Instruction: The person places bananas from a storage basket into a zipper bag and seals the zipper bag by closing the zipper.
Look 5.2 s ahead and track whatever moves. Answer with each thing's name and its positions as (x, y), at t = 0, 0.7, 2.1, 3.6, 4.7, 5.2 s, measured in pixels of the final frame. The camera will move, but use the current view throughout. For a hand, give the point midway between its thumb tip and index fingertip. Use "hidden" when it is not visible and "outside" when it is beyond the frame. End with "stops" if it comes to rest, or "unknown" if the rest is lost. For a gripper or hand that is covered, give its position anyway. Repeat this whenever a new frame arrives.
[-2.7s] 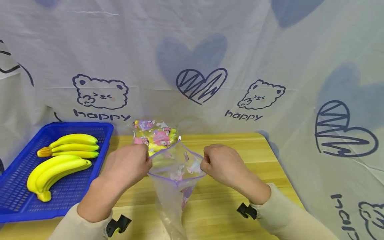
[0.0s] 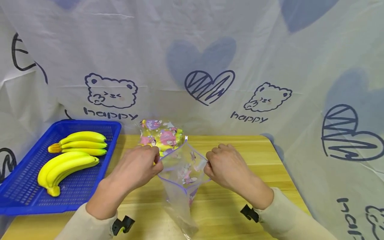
banana bunch with yellow stem: (64, 167) (64, 167) (64, 167) (64, 167) hidden (78, 166)
left hand: (158, 162) (160, 162) (157, 161) (97, 149) unknown
right hand: (212, 163) (211, 163) (212, 164) (197, 160) (200, 162) (201, 162)

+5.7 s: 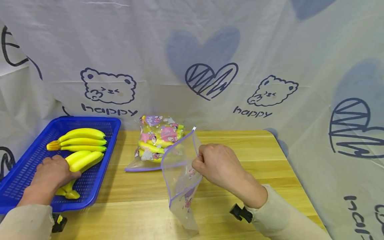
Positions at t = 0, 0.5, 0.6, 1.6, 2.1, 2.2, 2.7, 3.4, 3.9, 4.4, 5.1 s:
clear zipper bag with purple rim: (182, 181) (182, 181) (182, 181) (177, 183) (180, 188) (179, 188) (181, 189) (181, 193) (190, 189) (194, 189) (198, 184)
banana bunch with yellow stem: (73, 168) (69, 163) (68, 160) hidden (158, 172) (157, 173) (164, 182) (172, 183) (179, 188) (181, 189) (196, 188)
left hand: (72, 165) (66, 158) (66, 156) (135, 144) (153, 162) (155, 165) (159, 174) (170, 152) (177, 156) (177, 160) (163, 182)
right hand: (203, 161) (204, 162) (203, 162) (198, 161) (199, 162) (197, 163) (193, 168) (187, 173) (187, 164) (191, 159) (206, 158)

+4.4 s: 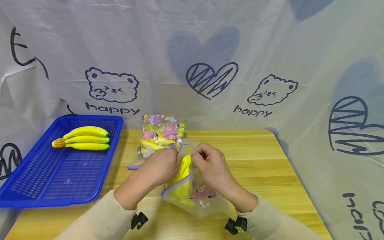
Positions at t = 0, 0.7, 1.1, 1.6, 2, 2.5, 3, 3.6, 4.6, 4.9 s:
clear zipper bag with purple rim: (194, 184) (199, 180) (200, 174) (191, 172) (191, 167) (191, 170) (191, 165) (198, 169) (193, 175) (191, 174)
banana bunch with yellow stem: (182, 178) (195, 179) (194, 174) (184, 174) (189, 170) (189, 174) (189, 170) (197, 176) (185, 180) (184, 181)
left hand: (178, 157) (165, 178) (182, 155) (172, 149) (171, 145) (173, 179) (178, 181) (182, 184) (168, 158) (168, 156)
right hand: (192, 156) (206, 154) (218, 158) (220, 156) (215, 152) (213, 152) (213, 148) (214, 141) (217, 156) (215, 155)

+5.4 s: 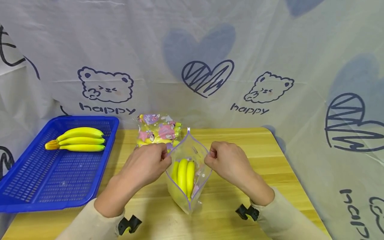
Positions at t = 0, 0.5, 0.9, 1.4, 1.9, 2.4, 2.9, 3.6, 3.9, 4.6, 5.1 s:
clear zipper bag with purple rim: (188, 173) (184, 175) (184, 176) (184, 176) (184, 177) (183, 179) stops
left hand: (164, 158) (152, 155) (155, 156) (154, 158) (154, 159) (150, 155) (153, 156) (160, 158) (155, 155) (111, 138) (92, 133)
right hand: (212, 157) (218, 155) (217, 159) (216, 159) (215, 160) (218, 159) (212, 160) (207, 162) stops

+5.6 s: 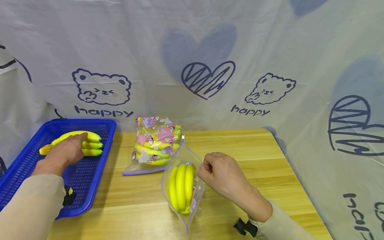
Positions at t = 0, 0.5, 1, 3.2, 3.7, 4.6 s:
banana bunch with orange stem and green tips: (75, 143) (75, 144) (66, 155) (69, 163) (73, 150) (129, 181)
left hand: (87, 141) (90, 139) (86, 143) (70, 156) (74, 143) (127, 159)

